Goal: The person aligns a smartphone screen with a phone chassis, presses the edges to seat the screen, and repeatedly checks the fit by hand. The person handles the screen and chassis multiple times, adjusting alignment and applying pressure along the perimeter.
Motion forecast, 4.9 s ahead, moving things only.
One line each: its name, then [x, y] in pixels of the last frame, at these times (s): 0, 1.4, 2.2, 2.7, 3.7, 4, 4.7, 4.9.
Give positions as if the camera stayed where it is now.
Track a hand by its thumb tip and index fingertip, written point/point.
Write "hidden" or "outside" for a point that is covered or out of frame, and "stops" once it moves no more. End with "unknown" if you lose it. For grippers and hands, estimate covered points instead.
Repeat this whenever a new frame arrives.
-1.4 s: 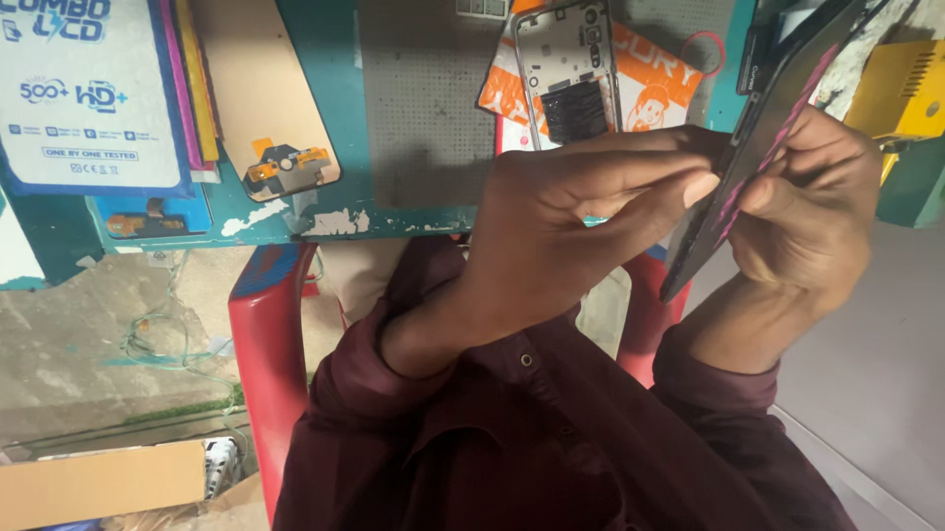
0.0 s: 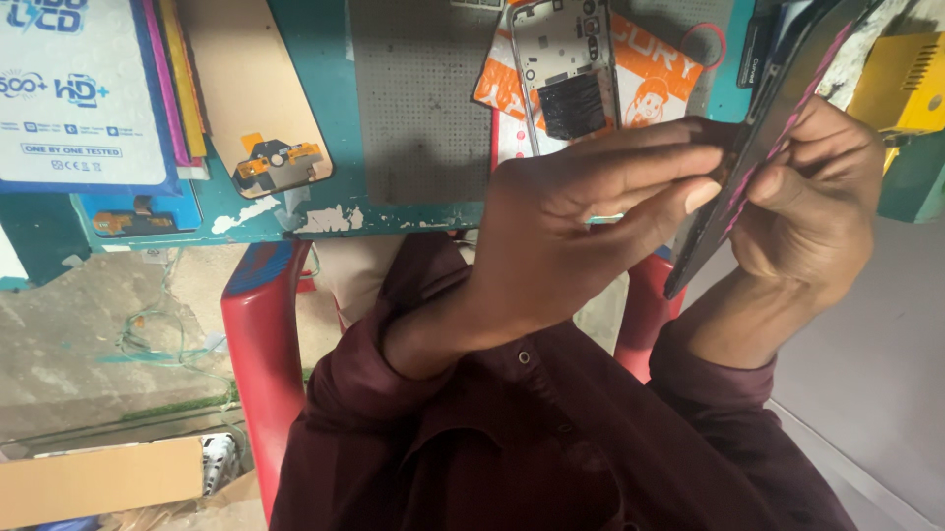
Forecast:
black phone screen with pink lettering: [765, 142] [762, 140] [721, 115] [667, 102] [702, 119] [691, 119] [658, 103] [646, 97]
silver phone chassis: [565, 80] [565, 80] [565, 80] [565, 80] [615, 113] [611, 109] [637, 111] [612, 116]
left hand: [696, 199]/[700, 165] [688, 189]/[697, 168] [507, 70]/[504, 51] [535, 70]/[518, 16] [563, 30]/[557, 10] [549, 15]/outside [553, 5]/outside [547, 3]/outside
right hand: [766, 172]/[749, 128] [756, 177]/[745, 133] [717, 146]/[729, 123] [674, 127]/[699, 92] [701, 135]/[733, 95] [696, 144]/[724, 109] [657, 128]/[708, 88] [654, 131]/[716, 93]

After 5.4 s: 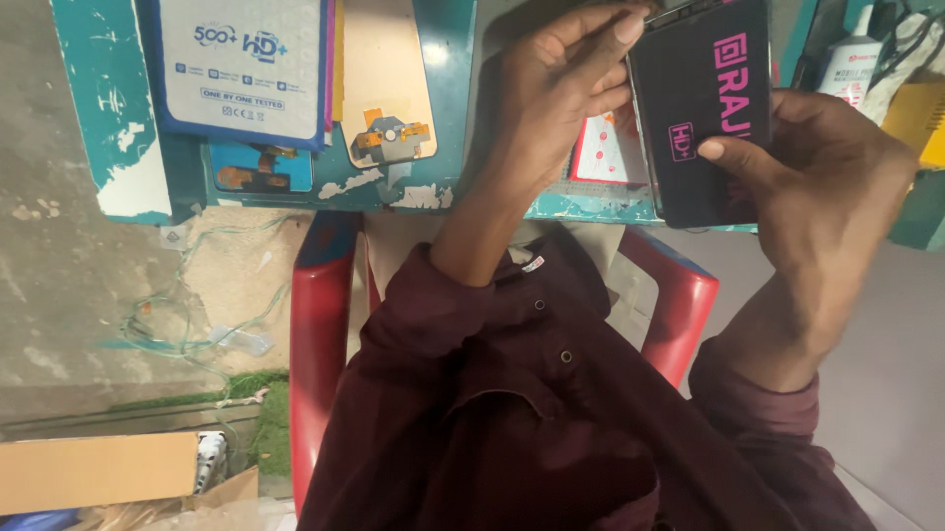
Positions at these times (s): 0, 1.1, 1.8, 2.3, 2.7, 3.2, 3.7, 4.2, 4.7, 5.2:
black phone screen with pink lettering: [704, 114] [730, 95] [740, 50] [737, 45] [760, 33] [729, 44] [720, 54] [701, 60] [687, 60] [669, 68]
silver phone chassis: [691, 106] [655, 97] [698, 56] [677, 60] [707, 47] [671, 60] [658, 70] hidden hidden hidden
left hand: [627, 26]/[644, 12] [590, 32]/[634, 11] [646, 12]/outside outside outside outside outside outside [612, 11]/[718, 1] [651, 28]/[677, 10]
right hand: [709, 136]/[751, 102] [724, 132]/[738, 105] [741, 105]/[765, 58] [734, 92]/[780, 34] [776, 95]/[838, 30] [726, 89]/[788, 25] [700, 97]/[731, 42] [691, 102]/[758, 46] [681, 99]/[760, 44] [706, 102]/[736, 43]

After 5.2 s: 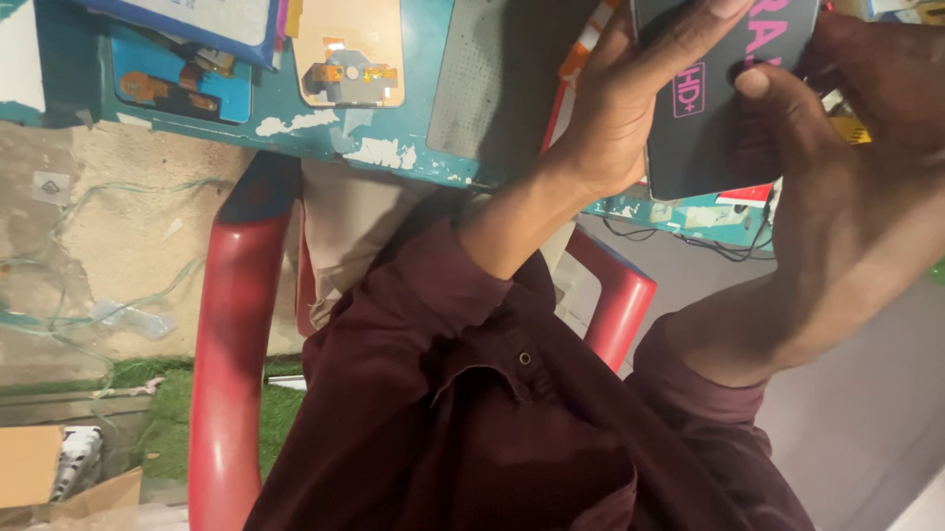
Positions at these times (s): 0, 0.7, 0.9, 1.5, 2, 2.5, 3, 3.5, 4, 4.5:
black phone screen with pink lettering: [723, 66] [719, 92] [714, 108] [653, 154] [638, 194] [612, 247] [569, 352] [566, 344] [570, 340] [570, 329]
silver phone chassis: hidden [724, 85] [720, 104] [662, 145] [644, 187] [617, 240] [568, 343] [564, 336] [567, 329] [569, 319]
left hand: [715, 21]/[737, 8] [727, 106]/[783, 20] [702, 123]/[744, 33] [648, 175]/[677, 65] [627, 217]/[656, 120] [628, 269]/[657, 217] [575, 376]/[586, 339] [574, 365]/[560, 334] [557, 311]/[565, 297] [557, 301]/[561, 294]
right hand: [757, 107]/[805, 48] [740, 143]/[858, 88] [762, 205]/[871, 132] [715, 239]/[732, 210] [700, 257]/[709, 218] [666, 292]/[670, 267] [638, 348]/[622, 306] [613, 339]/[590, 323] [599, 337]/[577, 322] [598, 326]/[584, 317]

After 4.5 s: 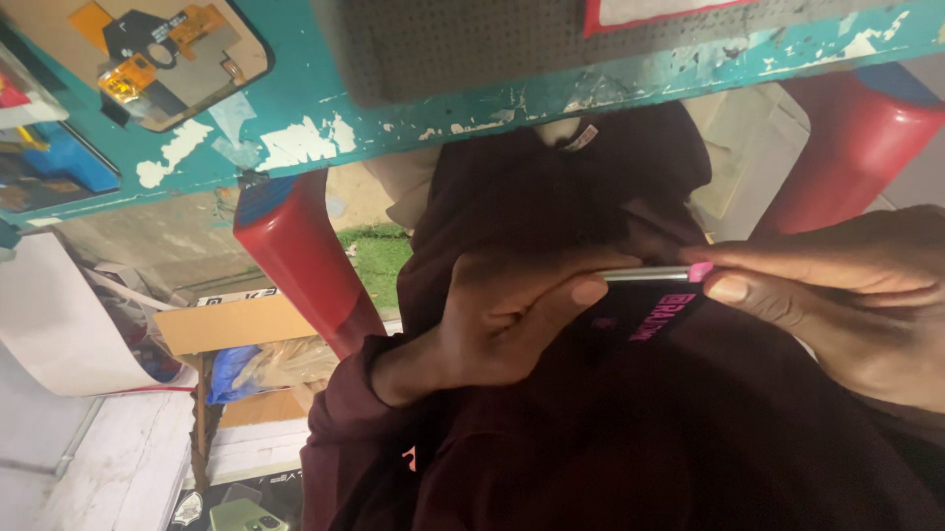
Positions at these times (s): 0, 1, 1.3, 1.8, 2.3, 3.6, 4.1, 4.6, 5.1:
black phone screen with pink lettering: [642, 307] [606, 279] [601, 281] [591, 320] [621, 330] [619, 320] [616, 326] [618, 331] [581, 259]
silver phone chassis: [645, 288] [612, 269] [606, 270] [592, 313] [621, 322] [619, 302] [614, 309] [617, 322] [584, 259]
left hand: [595, 289]/[624, 258] [508, 231]/[551, 209] [476, 231]/[516, 211] [495, 344]/[536, 296] [573, 353]/[576, 333] [600, 362]/[600, 353] [601, 350]/[606, 350] [595, 348]/[607, 346] [515, 269]/[529, 230]
right hand: [725, 281]/[702, 259] [689, 299]/[668, 259] [681, 319]/[674, 274] [669, 339]/[647, 308] [659, 340]/[636, 301] [684, 296]/[651, 268] [665, 317]/[637, 284] [648, 332]/[623, 305] [692, 258]/[659, 230]

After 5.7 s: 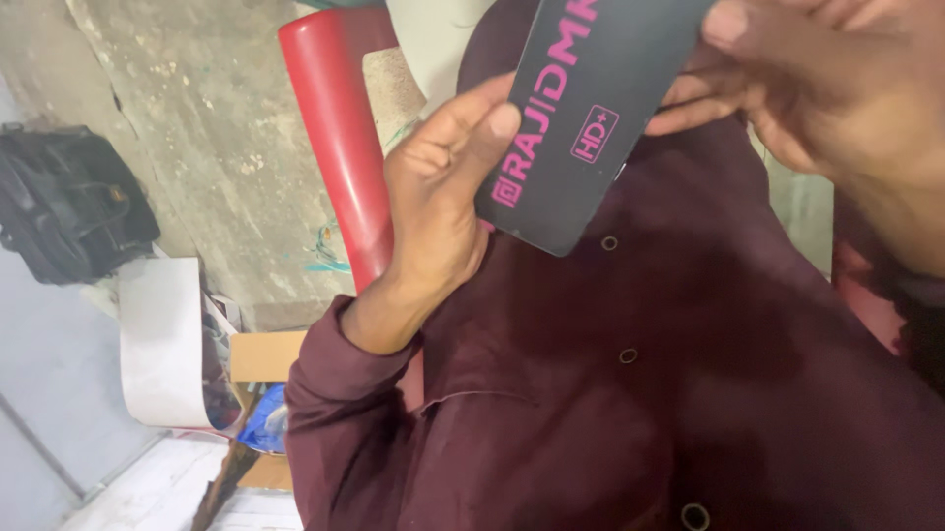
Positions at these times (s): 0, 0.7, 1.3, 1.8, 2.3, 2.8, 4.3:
black phone screen with pink lettering: [583, 100] [581, 113] [504, 97] outside hidden hidden outside
silver phone chassis: [589, 132] [588, 114] [517, 107] outside hidden hidden outside
left hand: [505, 121]/[525, 90] [531, 153]/[549, 125] [343, 116]/[404, 28] unknown
right hand: [721, 15]/[669, 25] [706, 93]/[650, 83] outside outside unknown

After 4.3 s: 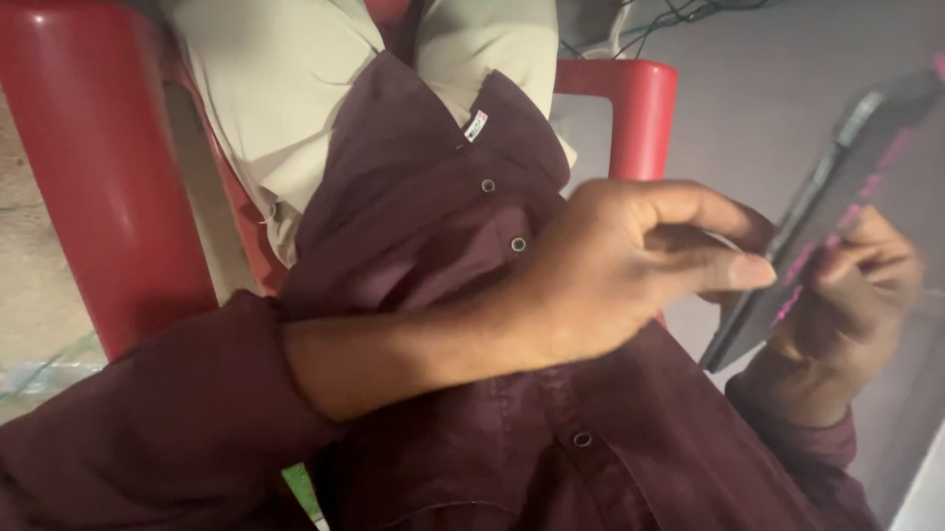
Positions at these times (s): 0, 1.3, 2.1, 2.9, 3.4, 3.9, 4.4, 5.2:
black phone screen with pink lettering: [820, 229] [788, 155] outside outside outside outside outside outside
silver phone chassis: [806, 221] [775, 153] outside outside outside outside outside outside
left hand: [762, 271]/[759, 245] [716, 193]/[711, 177] outside outside outside outside outside outside
right hand: [836, 254]/[813, 240] [802, 185]/[773, 163] outside outside outside outside outside outside

